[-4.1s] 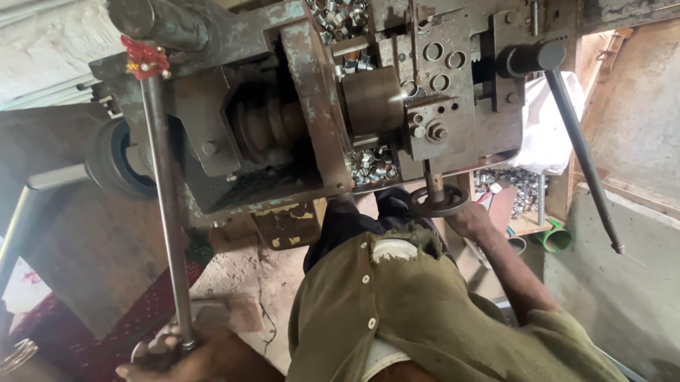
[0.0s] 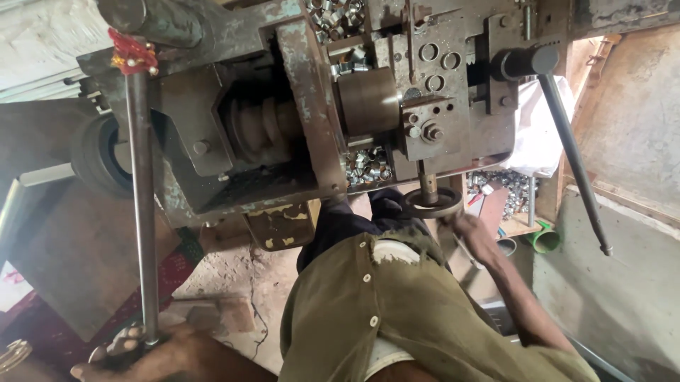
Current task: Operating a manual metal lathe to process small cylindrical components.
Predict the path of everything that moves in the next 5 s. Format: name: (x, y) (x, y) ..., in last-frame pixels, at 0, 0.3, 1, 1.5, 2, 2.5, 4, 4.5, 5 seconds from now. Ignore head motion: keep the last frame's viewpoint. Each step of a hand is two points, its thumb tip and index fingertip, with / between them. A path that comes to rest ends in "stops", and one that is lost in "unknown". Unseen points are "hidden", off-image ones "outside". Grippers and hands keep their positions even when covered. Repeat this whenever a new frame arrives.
long steel lever with red cloth: hidden hidden (151, 210) (148, 207) (155, 196) (162, 205) (152, 204) (148, 198) (149, 191)
right hand: (443, 218)/(436, 218) (429, 217)/(422, 207) (421, 218)/(422, 210) (483, 194)/(459, 214) (412, 211)/(413, 204) (433, 208)/(424, 205) (476, 195)/(459, 220) (447, 209)/(441, 215) (429, 206)/(424, 203)

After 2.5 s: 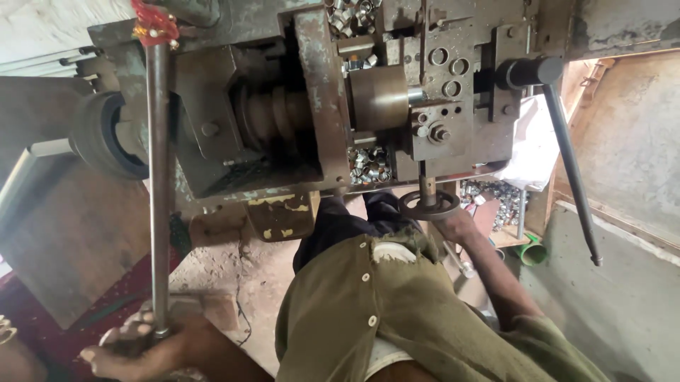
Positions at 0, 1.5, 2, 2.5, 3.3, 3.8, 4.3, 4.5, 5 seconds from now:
long steel lever with red cloth: (159, 189) (146, 189) (142, 183) (146, 175) (148, 190) (145, 186) (141, 180) stops
left hand: (134, 317)/(79, 359) (54, 354)/(87, 332) (68, 349)/(69, 341) (74, 344)/(57, 350) (58, 354)/(82, 334) (56, 354)/(84, 330) (102, 322)/(56, 343) (71, 347)/(47, 360) (58, 349)/(73, 335)
right hand: (427, 215)/(418, 212) (471, 204)/(452, 228) (441, 216)/(434, 223) (423, 212)/(417, 210) (467, 203)/(441, 218) (474, 201)/(457, 227) (439, 211)/(433, 214) (418, 226)/(414, 216) (412, 220)/(409, 210)

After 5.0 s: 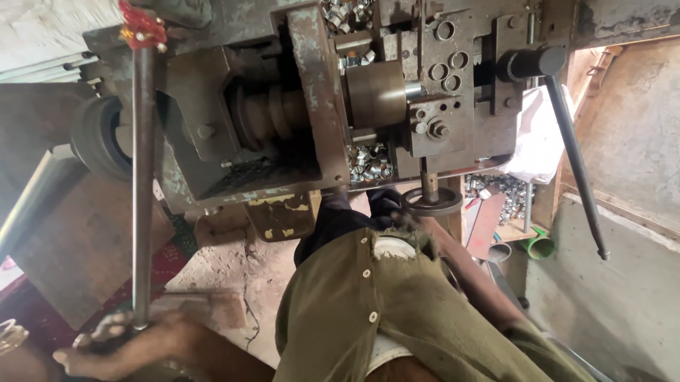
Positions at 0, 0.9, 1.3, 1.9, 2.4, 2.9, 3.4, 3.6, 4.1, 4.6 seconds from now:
left hand: (66, 356)/(80, 341) (65, 360)/(95, 345) (69, 358)/(97, 340) (97, 357)/(77, 349) (69, 350)/(83, 338) (66, 357)/(86, 338) (66, 360)/(87, 337) (66, 359)/(89, 336) (63, 353)/(88, 332) (140, 314)/(82, 354)
right hand: (414, 217)/(411, 207) (479, 199)/(448, 205) (472, 200)/(450, 220) (428, 228)/(423, 220) (421, 226)/(417, 213) (432, 215)/(425, 220) (479, 195)/(455, 217) (471, 198)/(452, 220) (445, 217)/(437, 220) (417, 205)/(408, 203)

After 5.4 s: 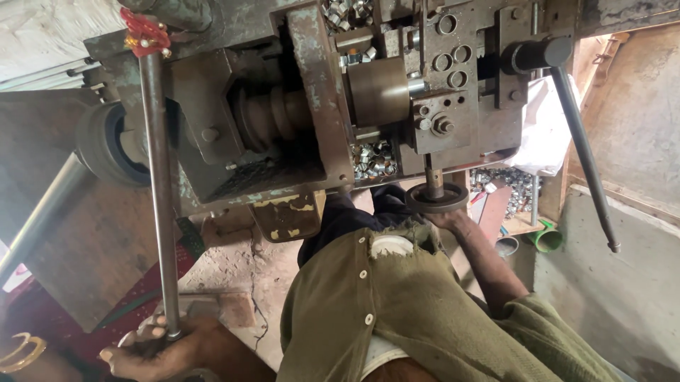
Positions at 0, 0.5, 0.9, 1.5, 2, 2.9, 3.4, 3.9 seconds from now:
long steel lever with red cloth: (163, 195) (151, 191) (156, 195) (157, 198) (159, 193) (167, 188) (166, 195) (198, 167)
round metal handwheel: (437, 197) (437, 197) (440, 201) (440, 201) (442, 199) (436, 196) (438, 192) (454, 177)
left hand: (139, 331)/(103, 354) (115, 334)/(85, 352) (79, 355)/(105, 339) (123, 330)/(89, 349) (91, 352)/(101, 339) (146, 314)/(107, 349) (126, 347)/(110, 362) (133, 324)/(159, 311)
right hand: (418, 205)/(412, 196) (419, 218)/(413, 210) (432, 211)/(429, 202) (487, 194)/(461, 211) (448, 199)/(444, 201) (431, 203)/(422, 199) (424, 201)/(418, 194) (432, 191)/(427, 178)

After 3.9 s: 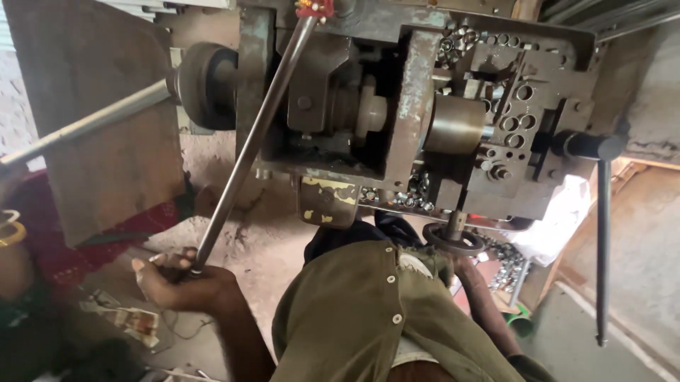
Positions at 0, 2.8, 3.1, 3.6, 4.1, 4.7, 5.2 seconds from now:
long steel lever with red cloth: (252, 145) hidden (209, 148) (213, 147) (192, 154) (193, 149) (192, 143)
round metal handwheel: (454, 239) (429, 253) (432, 249) stops
right hand: (430, 246)/(429, 233) (408, 259)/(411, 254) (437, 268)/(433, 264) (426, 254)/(417, 251) (423, 257)/(426, 243) (480, 253)/(448, 269) (419, 251)/(415, 247)

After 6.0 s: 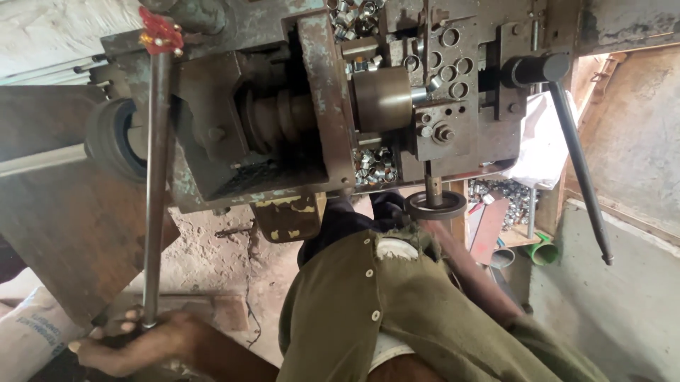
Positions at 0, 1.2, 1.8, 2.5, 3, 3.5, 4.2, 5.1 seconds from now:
long steel lever with red cloth: (155, 189) (157, 192) (160, 190) (157, 195) (159, 196) (160, 196) (172, 187) (161, 194)
left hand: (95, 351)/(96, 338) (80, 357)/(109, 334) (128, 326)/(95, 340) (105, 337)/(81, 347) (76, 355)/(110, 337) (86, 357)/(106, 339) (146, 314)/(104, 344) (87, 365)/(111, 332)
right hand: (422, 218)/(420, 215) (472, 202)/(452, 223) (431, 219)/(424, 220) (435, 215)/(431, 212) (478, 204)/(455, 218) (464, 207)/(451, 222) (419, 225)/(416, 213) (444, 215)/(431, 219)

